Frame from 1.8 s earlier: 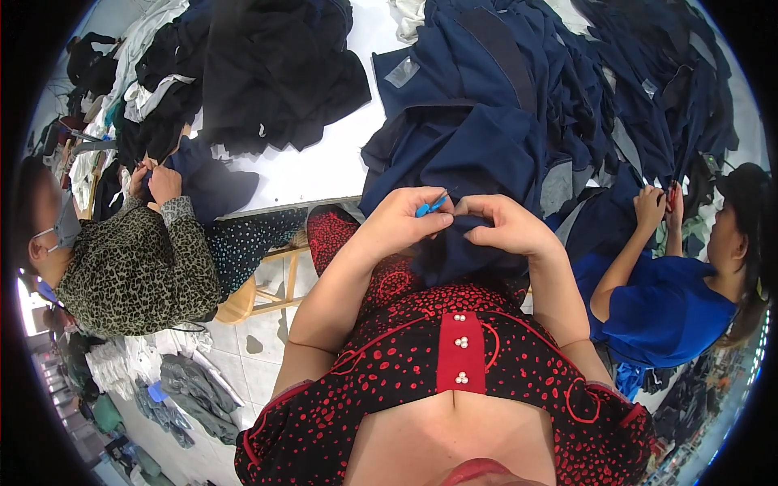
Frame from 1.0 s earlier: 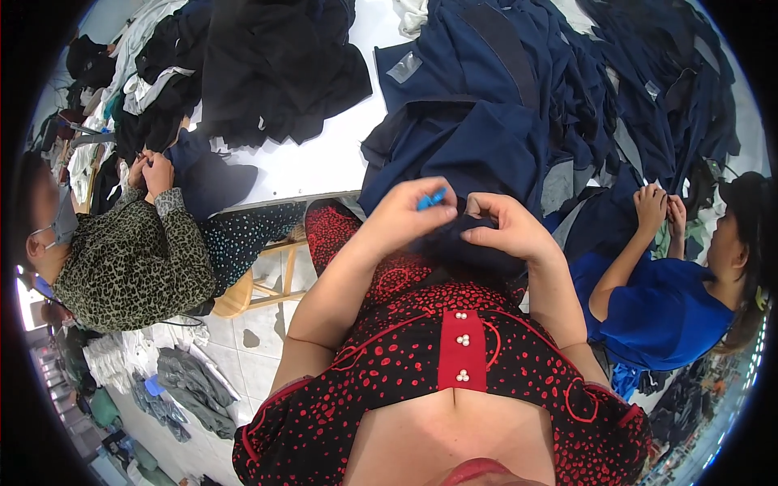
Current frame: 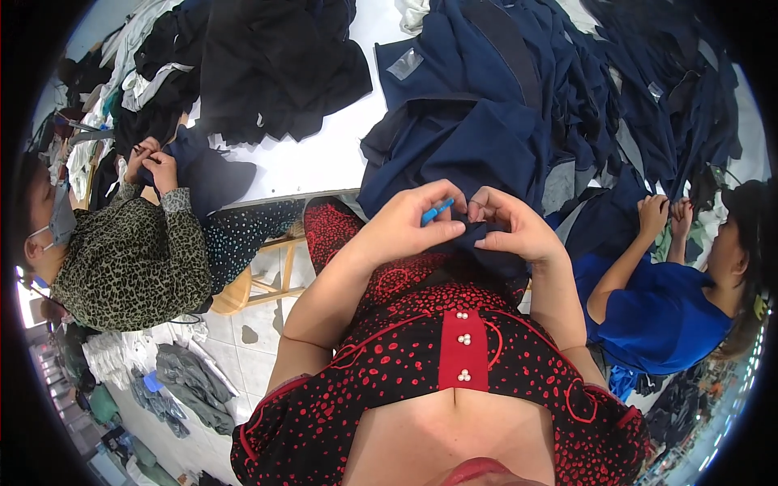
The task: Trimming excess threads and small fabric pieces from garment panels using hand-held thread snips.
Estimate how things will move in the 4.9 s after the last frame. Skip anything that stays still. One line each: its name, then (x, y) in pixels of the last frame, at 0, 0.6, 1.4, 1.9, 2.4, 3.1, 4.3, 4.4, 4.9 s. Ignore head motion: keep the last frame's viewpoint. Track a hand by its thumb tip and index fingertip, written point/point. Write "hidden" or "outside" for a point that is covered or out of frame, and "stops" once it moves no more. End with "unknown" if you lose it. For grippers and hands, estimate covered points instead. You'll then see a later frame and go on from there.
blue-handled thread snips: (436, 211) (434, 179) (394, 127) (438, 227) (430, 207) (420, 177) (449, 230) (439, 219) (458, 237)
navy blue garment panel: (459, 168) (467, 170) (463, 181) (460, 174) (458, 170) (461, 177) (452, 182) stops
left hand: (461, 229)/(460, 215) (459, 198)/(453, 195) (402, 136)/(394, 117) (452, 244)/(456, 224) (453, 219)/(453, 210) (446, 190)/(444, 188) (468, 239)/(464, 228) (461, 228)/(457, 226) (469, 249)/(465, 230)
right hand: (480, 250)/(472, 219) (476, 244)/(468, 216) (463, 227)/(456, 223) (466, 198)/(460, 190) (462, 242)/(462, 235) (481, 249)/(480, 239) (489, 252)/(489, 246) (490, 258)/(489, 252) (493, 253)/(492, 249)

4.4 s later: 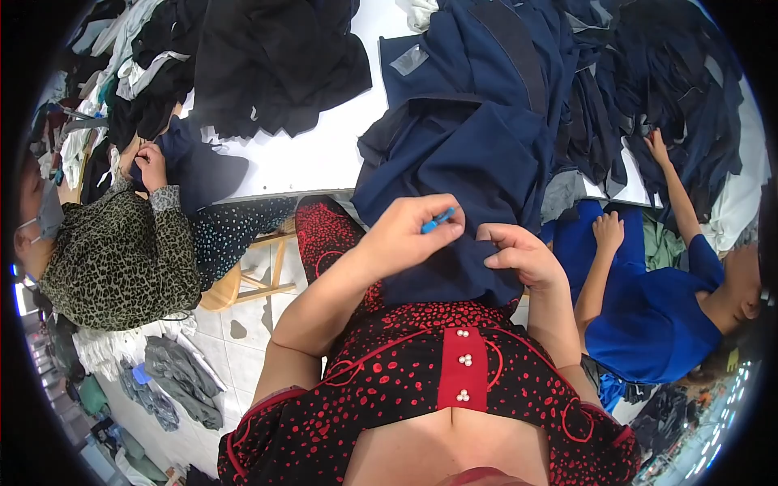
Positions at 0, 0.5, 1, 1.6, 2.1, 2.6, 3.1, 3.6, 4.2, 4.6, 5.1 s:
blue-handled thread snips: (436, 221) (456, 241) (410, 189) (416, 198) (440, 234) (428, 220) (435, 248) (425, 222) (424, 222) (412, 250) (425, 250)
left hand: (460, 232)/(456, 229) (467, 255)/(463, 234) (440, 196)/(437, 201) (435, 216)/(439, 189) (463, 255)/(454, 250) (445, 233)/(439, 211) (454, 262)/(450, 239) (450, 241)/(442, 237) (440, 239)/(435, 213) (419, 270)/(418, 239) (427, 266)/(421, 239)
right hand: (488, 265)/(488, 258) (492, 260)/(491, 255) (479, 285)/(481, 272) (487, 282)/(483, 260) (483, 235)/(479, 240) (481, 220)/(473, 232) (471, 212)/(464, 226) (455, 261)/(446, 237) (456, 235)/(452, 240) (462, 227)/(455, 236) (459, 227)/(455, 237)

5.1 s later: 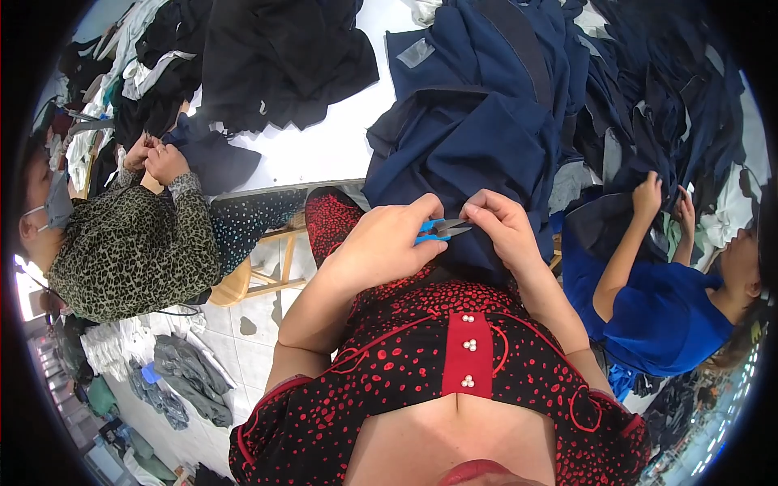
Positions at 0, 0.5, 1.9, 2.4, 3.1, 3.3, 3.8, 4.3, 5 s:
blue-handled thread snips: (436, 231) (435, 227) (439, 207) (429, 201) (351, 135) (351, 148) (341, 157) (216, 165) (336, 106)
navy blue garment panel: (462, 170) (461, 170) (468, 170) (474, 169) (475, 182) (475, 179) (459, 176) (445, 179) (445, 182)
left hand: (438, 246)/(432, 220) (441, 240)/(438, 216) (461, 215)/(457, 216) (455, 209)/(454, 210) (366, 143)/(370, 142) (364, 155)/(364, 151) (357, 151)/(343, 160) (210, 134)/(211, 152) (349, 105)/(346, 105)
right hand: (468, 209)/(465, 219) (475, 206)/(468, 216) (476, 226)/(484, 230) (511, 207)/(498, 204) (707, 347)/(703, 356) (696, 302)/(686, 301) (489, 224)/(505, 221) (542, 202)/(546, 181) (494, 222)/(493, 212)

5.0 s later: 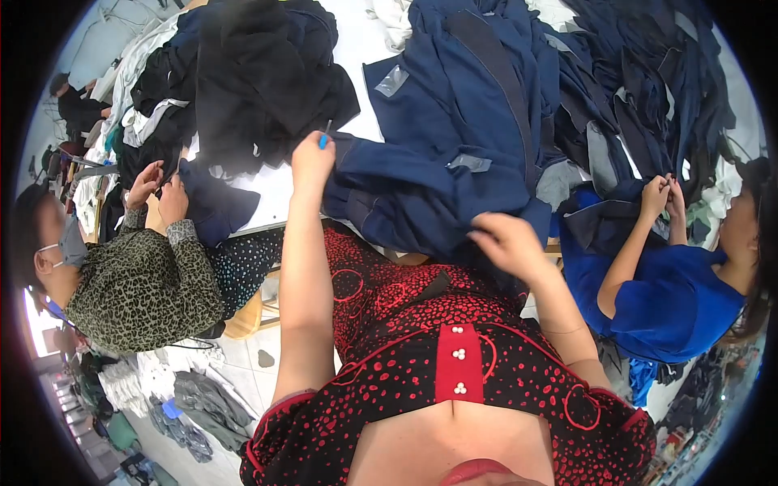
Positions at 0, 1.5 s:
blue-handled thread snips: (325, 139) (346, 103)
navy blue garment panel: (432, 200) (402, 190)
left hand: (336, 136)/(334, 137) (380, 102)/(391, 84)
right hand: (482, 234)/(481, 224) (438, 202)/(436, 156)

